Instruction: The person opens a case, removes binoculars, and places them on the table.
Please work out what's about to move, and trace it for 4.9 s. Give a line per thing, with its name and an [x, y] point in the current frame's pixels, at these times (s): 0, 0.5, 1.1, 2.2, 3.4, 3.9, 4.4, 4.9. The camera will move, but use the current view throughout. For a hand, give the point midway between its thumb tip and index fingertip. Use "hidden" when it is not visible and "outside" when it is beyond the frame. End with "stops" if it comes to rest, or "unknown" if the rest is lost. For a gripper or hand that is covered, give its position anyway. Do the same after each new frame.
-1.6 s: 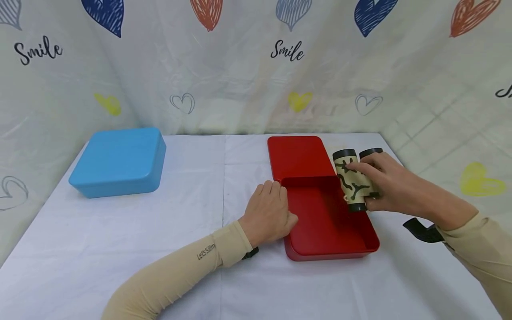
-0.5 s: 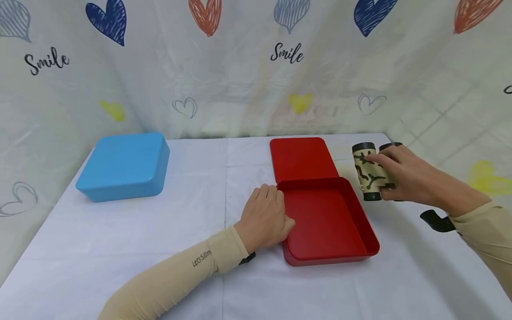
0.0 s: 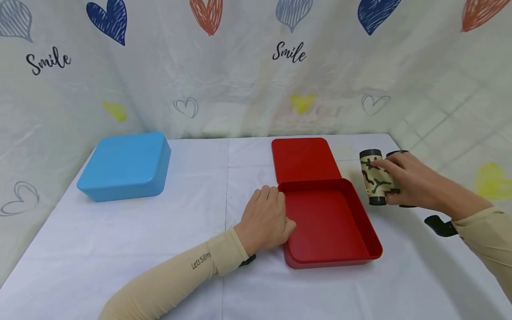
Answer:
camouflage binoculars: [388, 178] [384, 185] [384, 186] [382, 187] [371, 186] stops
left hand: [287, 215] [287, 216] [286, 215] [289, 213] [270, 194] [235, 180] [203, 171] [180, 169]
right hand: [388, 181] [383, 186] [382, 187] [379, 189] [369, 163] [337, 153] [304, 144] [280, 137]

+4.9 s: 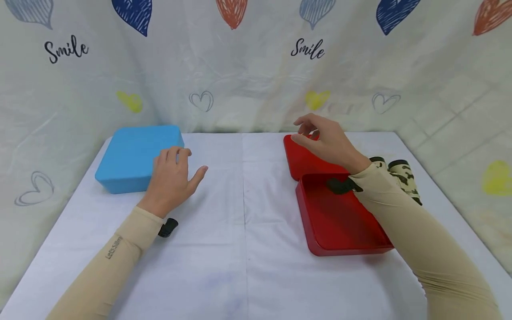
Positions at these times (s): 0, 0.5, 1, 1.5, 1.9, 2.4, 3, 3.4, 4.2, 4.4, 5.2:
blue case lid: [138, 153] [138, 153] [138, 153] [138, 153] [138, 153] [138, 153] [138, 153] [139, 152] [142, 151] [144, 152] [152, 156]
blue case base: [132, 187] [132, 187] [132, 187] [132, 187] [132, 187] [132, 187] [132, 187] [136, 181] [138, 183] [140, 184] [150, 189]
left hand: [203, 162] [180, 151] [162, 145] [142, 145] [136, 150] [120, 155] [117, 162] [118, 164] [123, 165] [125, 165] [134, 169]
right hand: [302, 132] [277, 127] [251, 130] [231, 137] [215, 140] [196, 149] [185, 155] [177, 158] [177, 160] [179, 161] [188, 165]

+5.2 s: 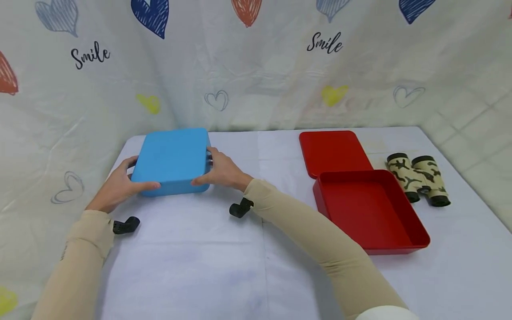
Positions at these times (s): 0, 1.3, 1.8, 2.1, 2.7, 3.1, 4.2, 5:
blue case lid: [170, 156] [186, 166] [189, 169] [191, 171] [196, 175] [198, 177] [202, 181] [204, 183]
blue case base: [170, 188] [186, 202] [189, 205] [191, 207] [197, 212] [199, 214] [204, 220] [206, 222]
left hand: [153, 169] [166, 180] [167, 182] [169, 184] [173, 189] [174, 191] [178, 196] [176, 184]
right hand: [205, 164] [222, 177] [226, 180] [228, 182] [234, 187] [236, 188] [240, 193] [244, 181]

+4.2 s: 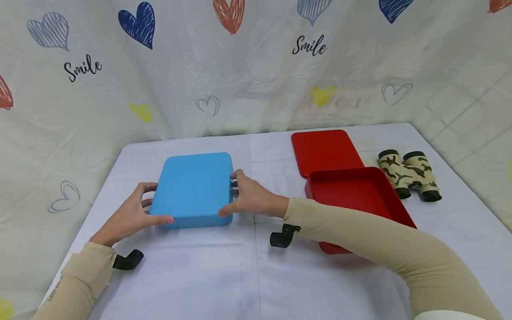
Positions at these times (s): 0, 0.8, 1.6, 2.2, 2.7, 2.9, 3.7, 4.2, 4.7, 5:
blue case lid: [192, 185] [194, 187] [195, 188] [196, 192] [197, 197] [196, 200] [198, 209] [198, 214] [198, 218] [197, 221]
blue case base: [193, 222] [195, 224] [194, 225] [195, 229] [196, 237] [195, 240] [198, 250] [197, 256] [197, 261] [196, 266]
left hand: [169, 200] [167, 189] [173, 175] [175, 178] [175, 184] [175, 186] [177, 195] [176, 199] [174, 203] [173, 206]
right hand: [230, 195] [234, 183] [235, 170] [235, 174] [237, 180] [237, 182] [240, 189] [241, 193] [241, 197] [240, 200]

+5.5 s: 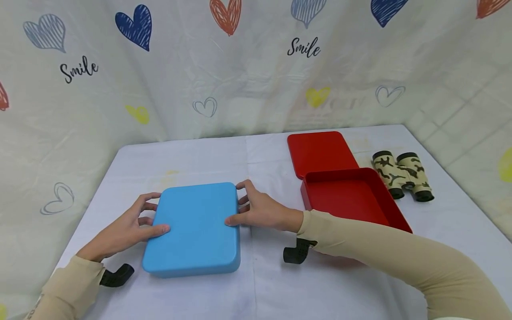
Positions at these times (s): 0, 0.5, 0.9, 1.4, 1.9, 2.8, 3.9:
left hand: [169, 210] [170, 211] [171, 200] stops

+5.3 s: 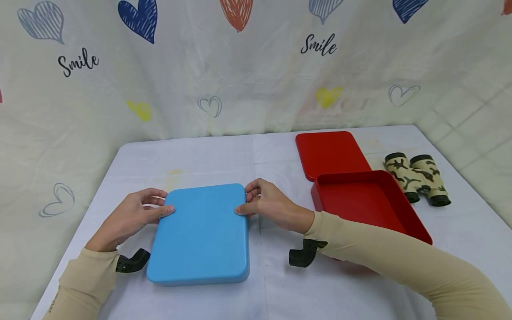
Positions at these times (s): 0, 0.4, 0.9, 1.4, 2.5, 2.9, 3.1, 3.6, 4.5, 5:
blue case lid: [200, 231] [200, 231] [199, 230] [199, 231] [197, 232] [200, 226] [203, 223] [205, 219] [210, 196] [208, 180]
left hand: [178, 203] [178, 203] [177, 203] [175, 202] [170, 204] [171, 198] [173, 195] [173, 192] [176, 175] [174, 161]
right hand: [247, 201] [247, 202] [245, 201] [245, 200] [246, 202] [249, 195] [251, 192] [253, 187] [255, 173] [251, 159]

